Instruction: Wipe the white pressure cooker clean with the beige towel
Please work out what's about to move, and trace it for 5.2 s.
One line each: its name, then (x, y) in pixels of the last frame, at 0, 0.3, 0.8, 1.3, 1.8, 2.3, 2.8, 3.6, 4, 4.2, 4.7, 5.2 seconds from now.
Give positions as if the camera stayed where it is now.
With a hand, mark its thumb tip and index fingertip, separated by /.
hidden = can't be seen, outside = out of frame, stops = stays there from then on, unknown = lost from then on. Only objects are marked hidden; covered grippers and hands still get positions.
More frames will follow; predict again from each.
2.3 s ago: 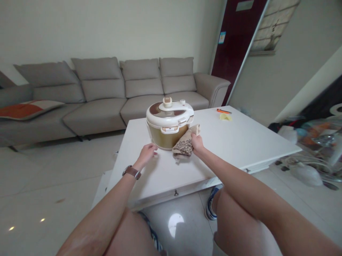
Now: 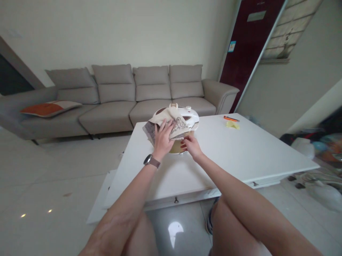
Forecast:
beige patterned towel: (168, 124) (170, 124) (173, 124) (159, 120) (169, 130) (164, 130) (170, 127) (168, 136) (155, 146) (158, 148) (160, 145) (153, 145)
right hand: (183, 142)/(183, 141) (187, 144)/(187, 143) (186, 145)/(185, 145) (188, 145)/(188, 147) (187, 144)/(186, 146) (190, 145)/(189, 147) (193, 142)/(192, 143) (199, 141)/(198, 143) (198, 141)/(197, 142) (196, 141)/(195, 142) (194, 141)/(193, 142) (195, 143)/(193, 144)

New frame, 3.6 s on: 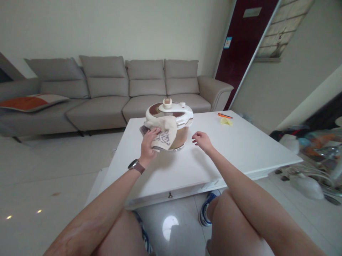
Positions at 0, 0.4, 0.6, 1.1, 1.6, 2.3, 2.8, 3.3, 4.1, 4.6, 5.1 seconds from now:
beige patterned towel: (162, 132) (148, 142) (152, 145) (154, 141) (146, 142) (146, 142) (152, 135) (165, 144) (161, 150) (163, 146) hidden
left hand: (161, 143)/(161, 136) (145, 139)/(148, 139) (148, 141)/(151, 140) (150, 138)/(152, 137) (142, 138)/(145, 137) (142, 138)/(146, 138) (158, 141)/(158, 143) (169, 149)/(169, 149) (157, 147)/(159, 147) (151, 139)/(157, 136) unknown
right hand: (194, 137)/(193, 139) (192, 137)/(191, 139) (190, 137)/(189, 138) (188, 138)/(187, 139) (189, 139)/(187, 140) (187, 140)/(186, 142) (187, 139)/(187, 139) (188, 138)/(187, 139) (190, 138)/(190, 140) stops

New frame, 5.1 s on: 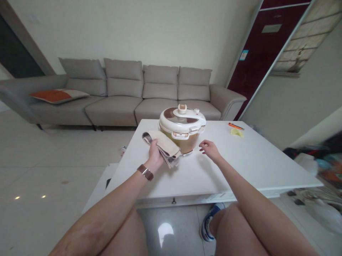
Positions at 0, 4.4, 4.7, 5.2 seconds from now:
beige patterned towel: hidden (166, 146) (160, 143) (159, 143)
white and gold pressure cooker: (182, 129) (185, 135) stops
right hand: (201, 146)/(200, 147) (205, 139)/(206, 141) (195, 144)/(196, 147) (188, 141)/(188, 145)

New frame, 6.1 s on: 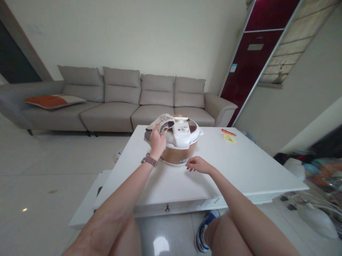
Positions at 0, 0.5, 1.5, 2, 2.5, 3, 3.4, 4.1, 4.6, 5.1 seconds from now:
beige patterned towel: (160, 125) (164, 124) (177, 130) (173, 126) (172, 131) (170, 139) (169, 142) (179, 150) (175, 146) (143, 137)
left hand: (166, 131)/(164, 123) (172, 131)/(175, 125) (188, 138)/(196, 132) (176, 127)/(176, 120) (168, 139)/(173, 127) (171, 150)/(175, 139) (167, 154)/(171, 140) (181, 162)/(186, 159) (174, 155)/(182, 147) (139, 136)/(137, 130)
right hand: (185, 166)/(187, 169) (184, 167)/(185, 169) (187, 171)/(185, 173) stops

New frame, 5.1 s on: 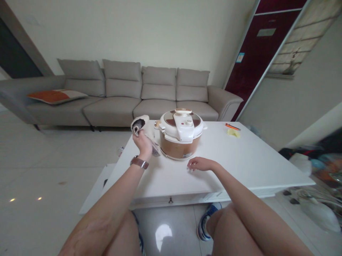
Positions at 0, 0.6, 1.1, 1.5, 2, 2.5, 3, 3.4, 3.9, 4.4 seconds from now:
beige patterned towel: (145, 131) (157, 134) (158, 138) (159, 141) (161, 151) (159, 145) (162, 148) (172, 156) (177, 157) (183, 159)
left hand: (141, 130)/(139, 124) (159, 137)/(159, 135) unknown
right hand: (190, 168)/(188, 169) (189, 169)/(187, 170) (189, 169)/(186, 170) (189, 169)/(186, 170) (189, 169)/(187, 170) (190, 169)/(188, 170) (191, 169)/(188, 170) (191, 168)/(189, 169) (194, 168)/(191, 169) (198, 165)/(196, 167)

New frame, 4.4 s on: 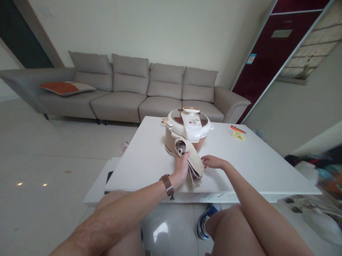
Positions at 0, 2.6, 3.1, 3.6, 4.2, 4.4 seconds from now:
beige patterned towel: (189, 158) (196, 158) (208, 147) (207, 134) (205, 119) (207, 118)
right hand: (202, 165)/(200, 166) (212, 145)/(197, 148) (222, 142)/(211, 139) unknown

